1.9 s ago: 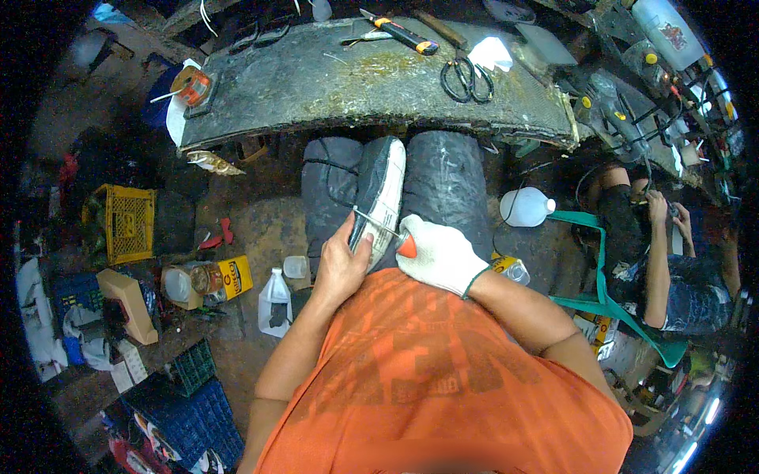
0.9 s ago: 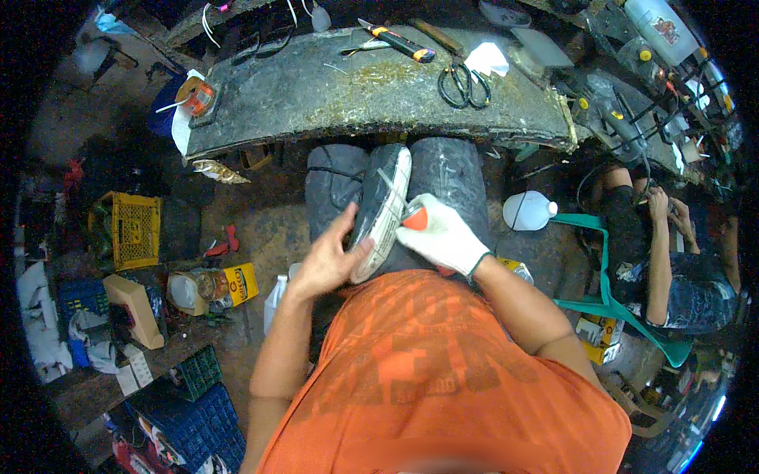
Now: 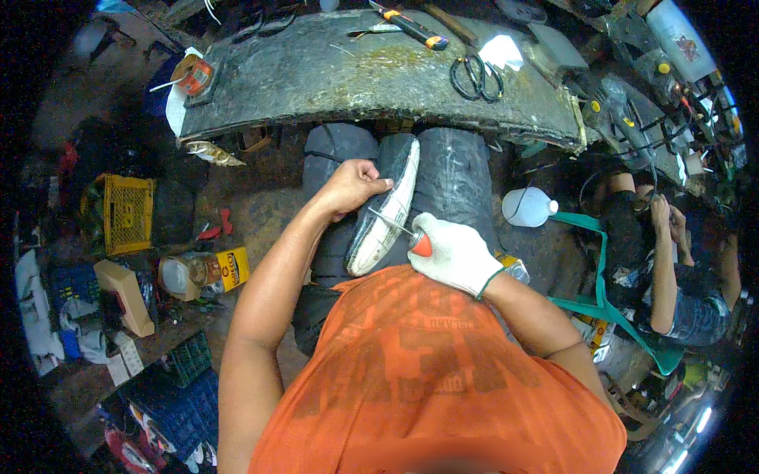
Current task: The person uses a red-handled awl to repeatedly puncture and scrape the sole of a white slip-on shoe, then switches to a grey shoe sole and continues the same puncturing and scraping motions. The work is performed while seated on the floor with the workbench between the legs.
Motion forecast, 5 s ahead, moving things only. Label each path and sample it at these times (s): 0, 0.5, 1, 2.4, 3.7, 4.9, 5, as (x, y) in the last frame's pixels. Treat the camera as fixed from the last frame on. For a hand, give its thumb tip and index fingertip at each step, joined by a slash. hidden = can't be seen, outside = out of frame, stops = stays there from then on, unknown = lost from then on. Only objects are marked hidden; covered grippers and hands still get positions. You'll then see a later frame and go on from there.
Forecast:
red-handled awl tool: (420, 243) (422, 239) (417, 235) (415, 241) (420, 226) (439, 221) (439, 222)
left hand: (392, 184)/(374, 186) (396, 185)/(377, 185) (401, 186)/(384, 185) (402, 186)/(385, 185) (401, 183)/(387, 185) (372, 244)/(352, 186) (334, 276)/(312, 181)
right hand: (414, 256)/(420, 232) (416, 254)/(422, 230) (409, 250)/(415, 226) (409, 252)/(415, 230) (407, 239)/(421, 218) (415, 233)/(427, 208) (415, 232)/(427, 208)

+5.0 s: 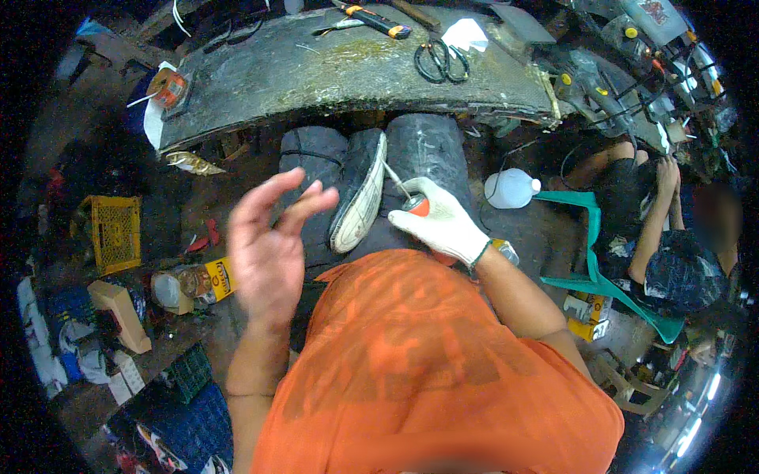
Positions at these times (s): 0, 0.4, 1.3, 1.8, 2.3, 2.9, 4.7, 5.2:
dark grey shoe with white sole: (359, 192) (359, 192) (359, 192) (359, 192) (359, 192) (350, 182) (356, 178) (354, 171)
red-handled awl tool: (416, 206) (416, 205) (420, 204) (424, 205) (423, 204) (392, 202) (373, 219) (396, 204)
left hand: (305, 261)/(278, 171) outside/(86, 324) (88, 333)/(110, 166) (232, 219)/(234, 179) (276, 215)/(251, 187) (349, 211)/(328, 178) (354, 205)/(337, 175) (367, 197)/(339, 152)
right hand: (392, 218)/(403, 194) (392, 222)/(405, 194) (394, 219)/(405, 192) (397, 217)/(406, 191) (398, 216)/(409, 191) (370, 218)/(380, 195) (361, 233)/(372, 212) (372, 189)/(364, 178)

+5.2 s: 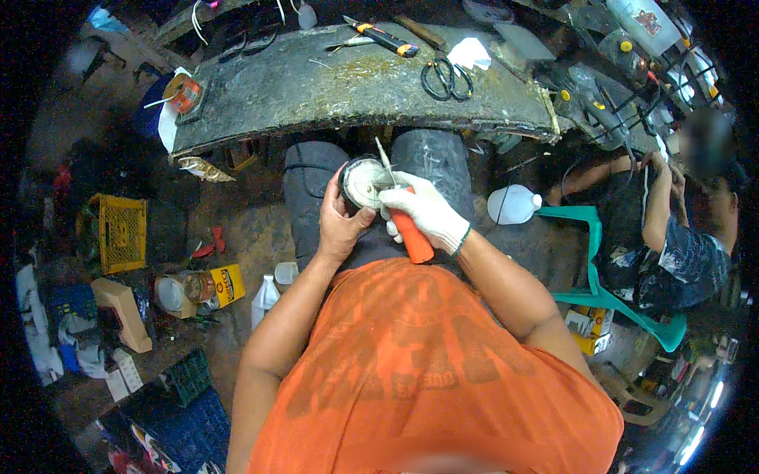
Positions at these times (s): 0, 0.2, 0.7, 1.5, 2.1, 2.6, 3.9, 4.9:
dark grey shoe with white sole: (363, 182) (361, 176) (396, 193) (400, 193) (403, 191) (410, 186) (410, 186) (413, 178)
red-handled awl tool: (402, 216) (405, 215) (446, 215) (437, 213) (431, 217) (451, 214) (445, 215) (450, 210)
left hand: (374, 208)/(348, 165) (390, 197)/(353, 150) (402, 202)/(399, 165) (400, 202)/(405, 170) (397, 201)/(409, 169) (393, 202)/(413, 166) (395, 200)/(410, 165) (396, 189)/(411, 167)
right hand: (379, 200)/(372, 190) (385, 193)/(378, 186) (419, 216)/(430, 217) (415, 219)/(427, 212) (412, 225)/(425, 215) (428, 221)/(441, 207) (427, 222)/(440, 214) (437, 216)/(447, 206)

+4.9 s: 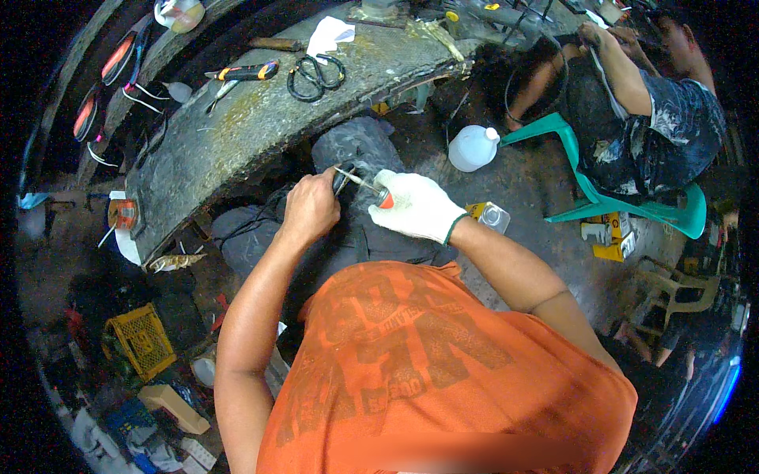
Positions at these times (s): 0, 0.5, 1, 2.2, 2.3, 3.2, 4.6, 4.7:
dark grey shoe with white sole: (339, 182) (341, 179) (340, 178) (350, 178) (348, 179) (343, 182) (334, 200) (335, 201)
red-handled awl tool: (384, 197) (384, 196) (383, 195) (400, 189) (401, 187) (397, 186) (389, 185) (388, 186)
left hand: (329, 201)/(333, 172) (326, 194)/(333, 171) (326, 193)/(332, 169) (326, 205)/(339, 162) (329, 204)/(341, 161) (328, 196)/(333, 158) (327, 218)/(330, 167) (328, 218)/(333, 168)

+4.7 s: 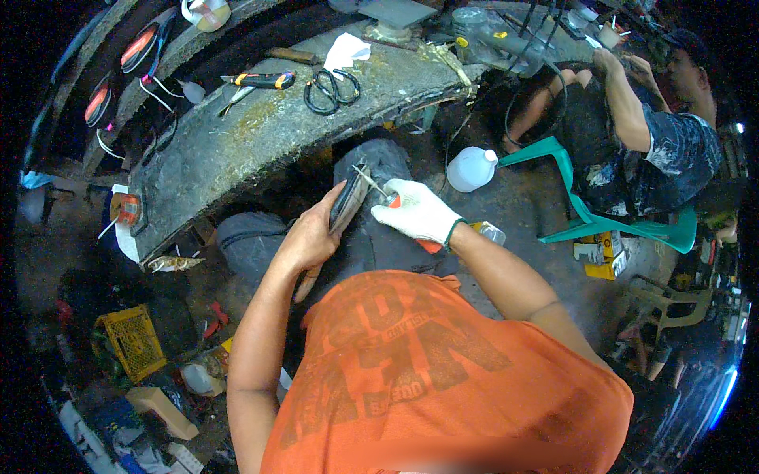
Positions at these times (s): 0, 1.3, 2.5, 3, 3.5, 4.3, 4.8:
dark grey shoe with white sole: (342, 213) (350, 207) (337, 218) (328, 227) (322, 228) (313, 299) (319, 273)
red-handled awl tool: (394, 201) (400, 204) (391, 193) (359, 216) (395, 191) (319, 249) (322, 224)
left hand: (334, 229)/(341, 181) (336, 229)/(345, 189) (337, 227)/(349, 186) (335, 231)/(338, 203) (339, 199)/(340, 194) (258, 271)/(308, 263) (294, 236)/(322, 222)
right hand: (373, 216)/(384, 199) (384, 218)/(399, 204) (373, 210)/(386, 193) (351, 226)/(363, 209) (366, 176)/(373, 173) (285, 242)/(292, 238) (300, 241)/(304, 216)

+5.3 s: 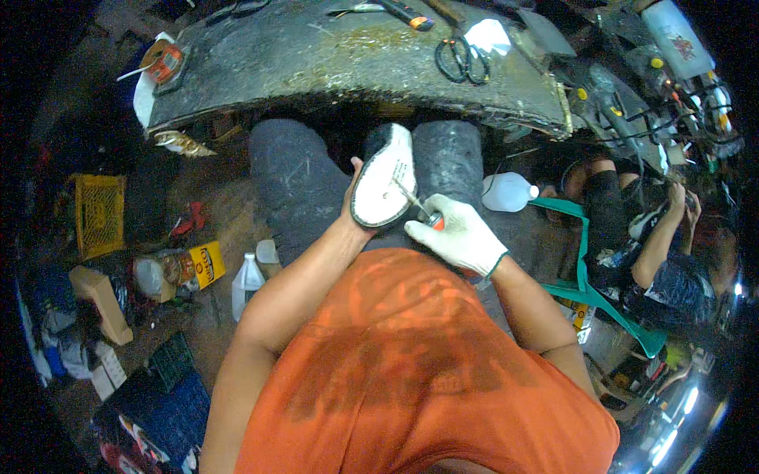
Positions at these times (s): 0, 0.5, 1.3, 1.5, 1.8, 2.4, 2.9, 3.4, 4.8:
red-handled awl tool: (433, 219) (427, 229) (431, 202) (419, 204) (415, 207) (416, 213) (415, 217) (417, 219) (412, 196)
left hand: (368, 156)/(398, 142) (367, 157)/(391, 144) (372, 150)/(397, 151) (373, 149)/(393, 154) (374, 149)/(390, 155) (375, 150)/(392, 154) (369, 152)/(388, 151) (368, 150)/(386, 148) (379, 144)/(388, 155)
right hand: (410, 229)/(425, 218) (413, 233)/(426, 225) (417, 212)/(429, 197) (417, 210)/(421, 192) (413, 213)/(415, 194) (415, 217)/(415, 200) (414, 221)/(408, 200) (418, 225)/(410, 204) (413, 200)/(416, 182)

